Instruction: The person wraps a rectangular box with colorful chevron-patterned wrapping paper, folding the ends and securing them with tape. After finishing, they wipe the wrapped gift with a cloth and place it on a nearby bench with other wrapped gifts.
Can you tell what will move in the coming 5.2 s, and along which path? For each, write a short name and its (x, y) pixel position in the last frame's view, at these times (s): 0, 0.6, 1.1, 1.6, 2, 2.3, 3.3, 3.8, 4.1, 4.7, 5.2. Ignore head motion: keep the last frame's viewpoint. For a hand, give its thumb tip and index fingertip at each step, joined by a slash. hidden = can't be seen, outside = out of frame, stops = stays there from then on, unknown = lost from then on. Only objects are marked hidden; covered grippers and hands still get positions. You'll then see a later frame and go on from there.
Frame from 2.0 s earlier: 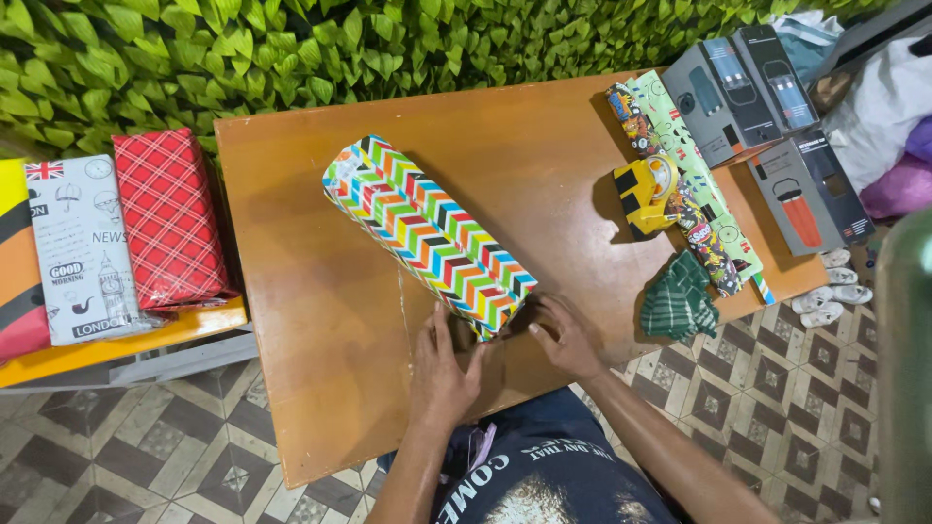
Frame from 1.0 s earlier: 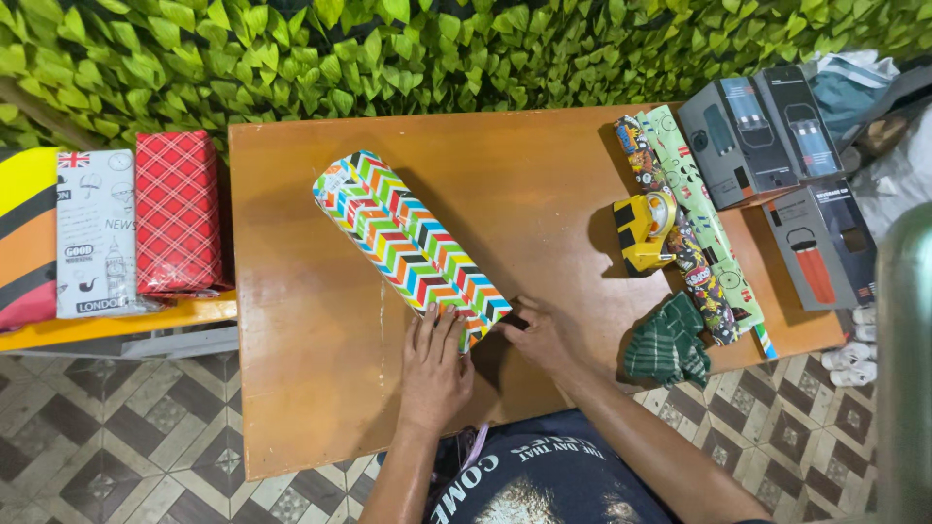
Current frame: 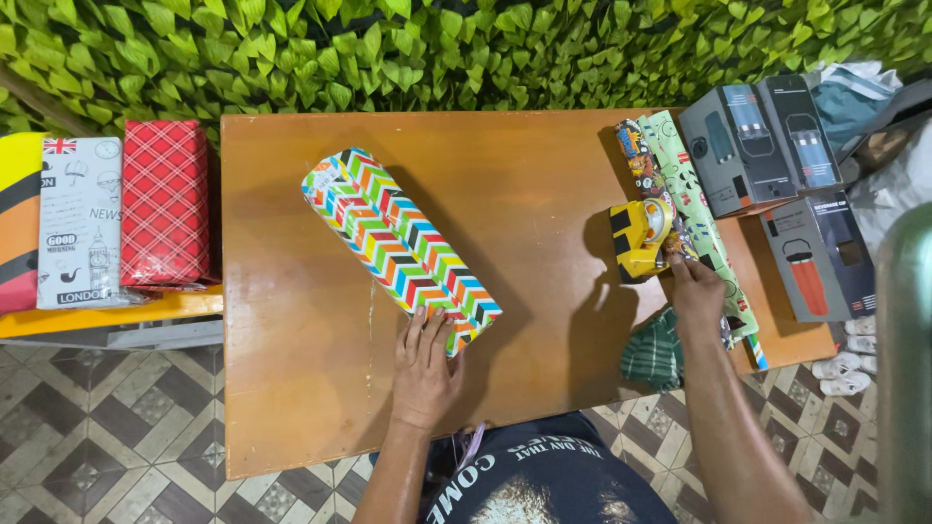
box wrapped in colorful chevron paper: (400, 249) (402, 247) (400, 250) (400, 240) (397, 239) (393, 239) (383, 245) (381, 248) (374, 279) (427, 301) (454, 271)
piece of clear tape: hidden (648, 263) (657, 283) hidden hidden hidden hidden hidden hidden hidden hidden
left hand: (459, 351)/(449, 320) (461, 351)/(450, 318) (457, 352)/(448, 319) (449, 343)/(440, 312) (449, 343)/(439, 312) (447, 346)/(439, 312) (450, 343)/(439, 309) (398, 335)/(394, 277) (439, 332)/(408, 286) (431, 288)/(381, 268) (421, 328)/(414, 308)
right hand: (674, 260)/(672, 264) (673, 267)/(666, 270) (653, 288)/(651, 293) (486, 341)/(489, 334) (487, 344)/(491, 336) (484, 334)/(483, 324) (513, 294)/(522, 277) (498, 359)/(507, 328) (514, 339)/(527, 316) (516, 343)/(524, 316) (505, 300)/(508, 286)

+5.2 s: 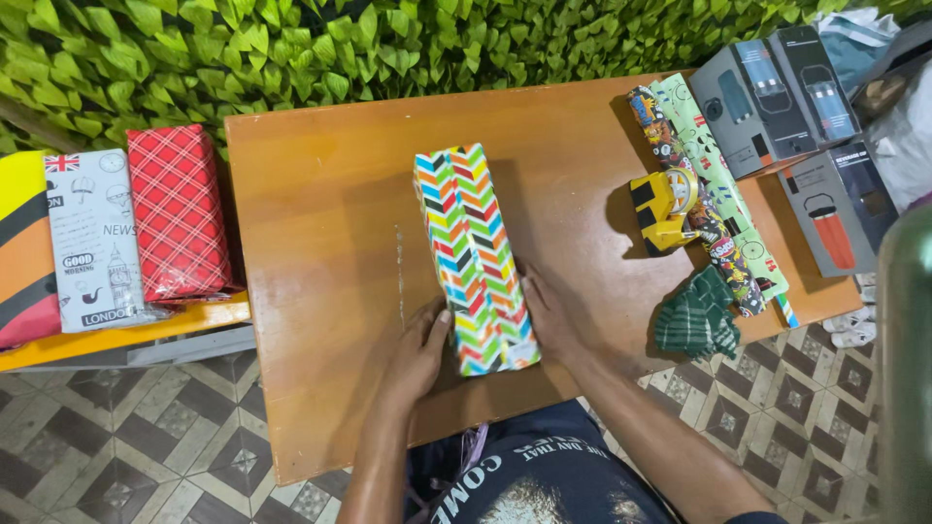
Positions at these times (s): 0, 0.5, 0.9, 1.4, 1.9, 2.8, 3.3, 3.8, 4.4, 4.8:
box wrapped in colorful chevron paper: (475, 259) (479, 251) (469, 252) (461, 238) (461, 232) (455, 228) (443, 228) (426, 240) (411, 271) (403, 304)
left hand: (447, 320)/(436, 300) (454, 334)/(431, 296) (473, 322)/(444, 267) (482, 315)/(487, 261) (491, 306)/(489, 261) (488, 293)/(505, 243) (487, 285)/(496, 233) (499, 268)/(482, 231) (493, 263)/(457, 232) (478, 272)/(439, 249)
right hand: (526, 284)/(527, 269) (562, 323)/(550, 287) (517, 320)/(520, 269) (505, 307)/(507, 268) (520, 307)/(536, 262) (542, 311)/(541, 299) (533, 295)/(532, 276) (495, 340)/(512, 303) (505, 326)/(505, 310) (511, 321)/(512, 310)

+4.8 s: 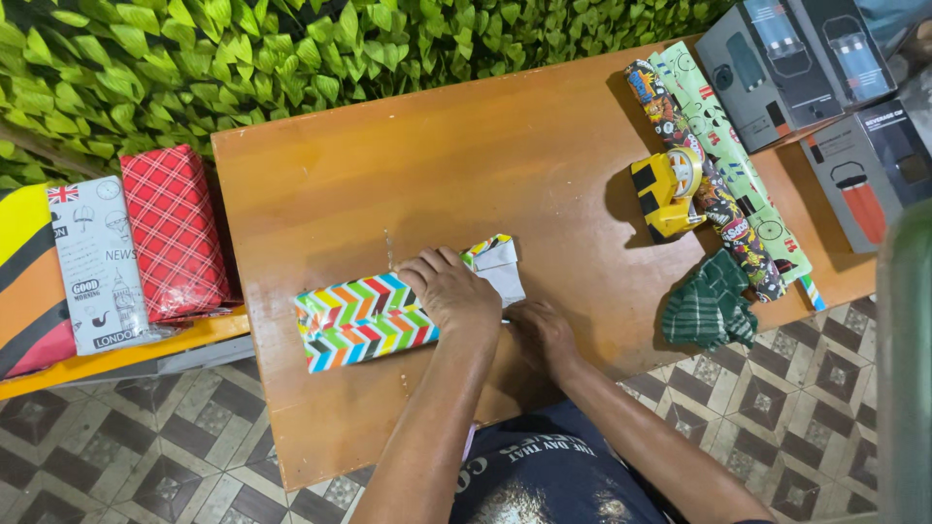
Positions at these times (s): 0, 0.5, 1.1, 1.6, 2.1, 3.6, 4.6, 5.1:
box wrapped in colorful chevron paper: (396, 311) (395, 348) (389, 344) (387, 344) (386, 343) (388, 366) (378, 368) (377, 368)
left hand: (467, 277)/(428, 256) (470, 292)/(435, 275) (470, 312)/(440, 285) (481, 314)/(440, 285) (482, 323)/(437, 286) (477, 318)/(426, 282) (476, 353)/(473, 317) (474, 357)/(469, 335)
right hand: (507, 324)/(506, 314) (532, 328)/(525, 320) (529, 356)/(521, 343) (504, 323)/(504, 307) (487, 324)/(502, 301) (489, 359)/(477, 337) (483, 359)/(476, 340) (498, 334)/(493, 315)

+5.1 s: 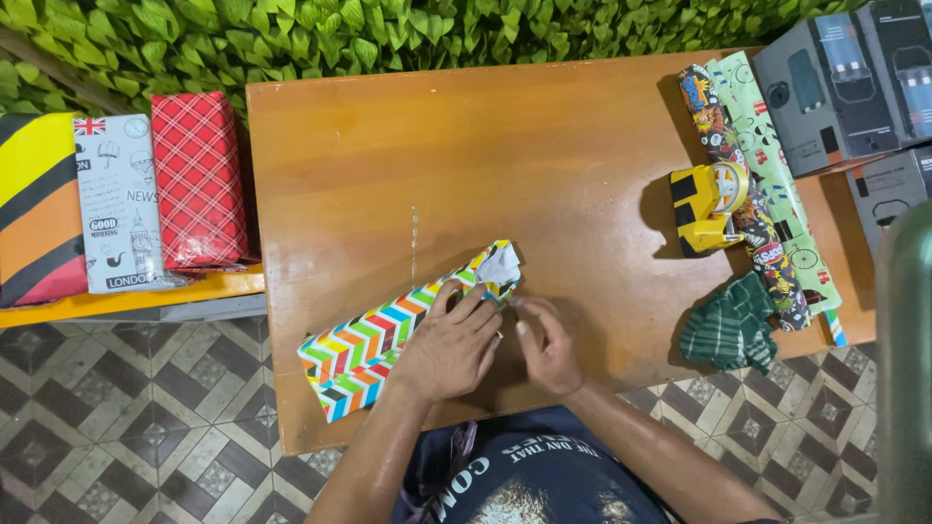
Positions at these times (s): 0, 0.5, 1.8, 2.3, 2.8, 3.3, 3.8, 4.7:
left hand: (495, 343)/(493, 320) (498, 342)/(492, 322) (497, 345)/(493, 318) (495, 345)/(493, 319) (497, 344)/(492, 317) (498, 343)/(496, 311) (496, 341)/(493, 311) (495, 338)/(489, 299)
right hand: (520, 322)/(517, 303) (498, 275)/(490, 261) (514, 262)/(523, 231) (516, 256)/(511, 246) (508, 270)/(508, 252) (511, 276)/(506, 261) (511, 289)/(501, 265) (495, 317)/(491, 294)

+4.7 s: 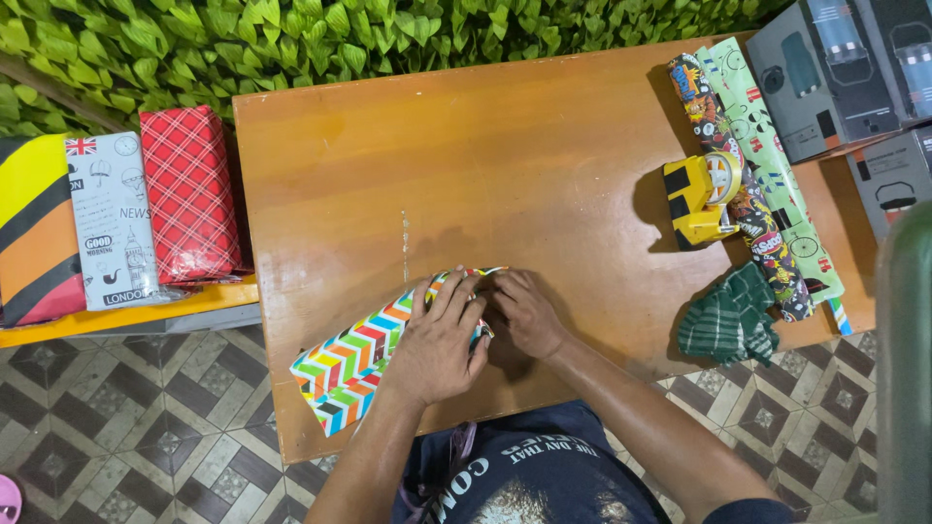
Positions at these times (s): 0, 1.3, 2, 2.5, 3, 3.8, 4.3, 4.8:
box wrapped in colorful chevron paper: (384, 354) (379, 361) (376, 360) (381, 356) (381, 353) (383, 352) (410, 307) (512, 298)
left hand: (486, 338)/(479, 299) (484, 319)/(467, 300) (480, 317)/(466, 299) (478, 313)/(462, 299) (481, 318)/(465, 302) (485, 323)/(469, 301) (507, 302)/(486, 262) (493, 264)/(475, 204)
right hand: (489, 316)/(484, 294) (502, 279)/(514, 263) (490, 302)/(495, 291) (499, 288)/(492, 267) (497, 287)/(487, 279) (525, 270)/(499, 278) (515, 244)/(511, 226) (540, 258)/(542, 228)

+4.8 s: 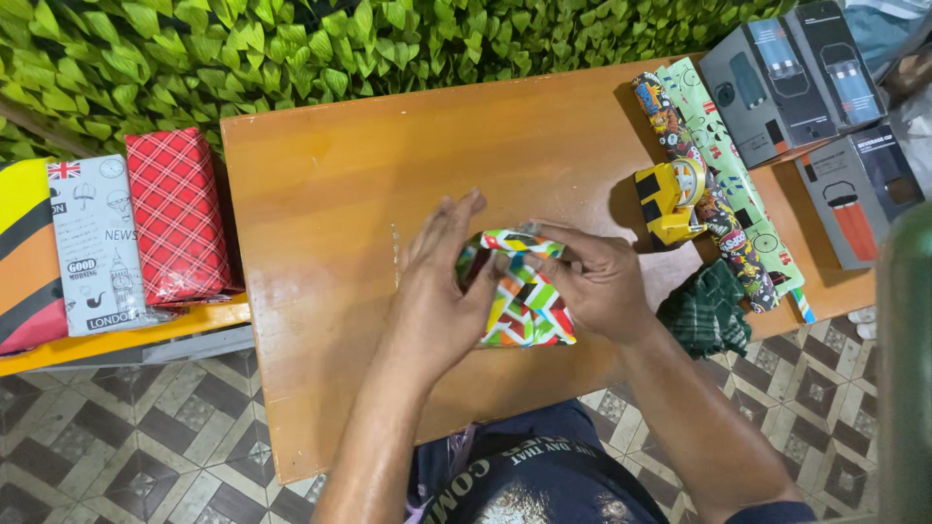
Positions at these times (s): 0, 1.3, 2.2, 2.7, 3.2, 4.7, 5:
box wrapped in colorful chevron paper: (510, 295) (497, 313) (494, 314) (495, 313) (499, 315) stops
left hand: (491, 262)/(473, 206) (500, 315)/(493, 304) (480, 325)/(480, 288) (467, 288)/(476, 275) (464, 297)/(473, 271) (451, 289)/(460, 272) (456, 292)/(476, 275)
right hand: (532, 258)/(532, 230) (518, 310)/(513, 291) (510, 337)/(511, 327) (514, 334)/(513, 339) (520, 272)/(512, 256) (525, 268)/(508, 262) (539, 263)/(510, 260)

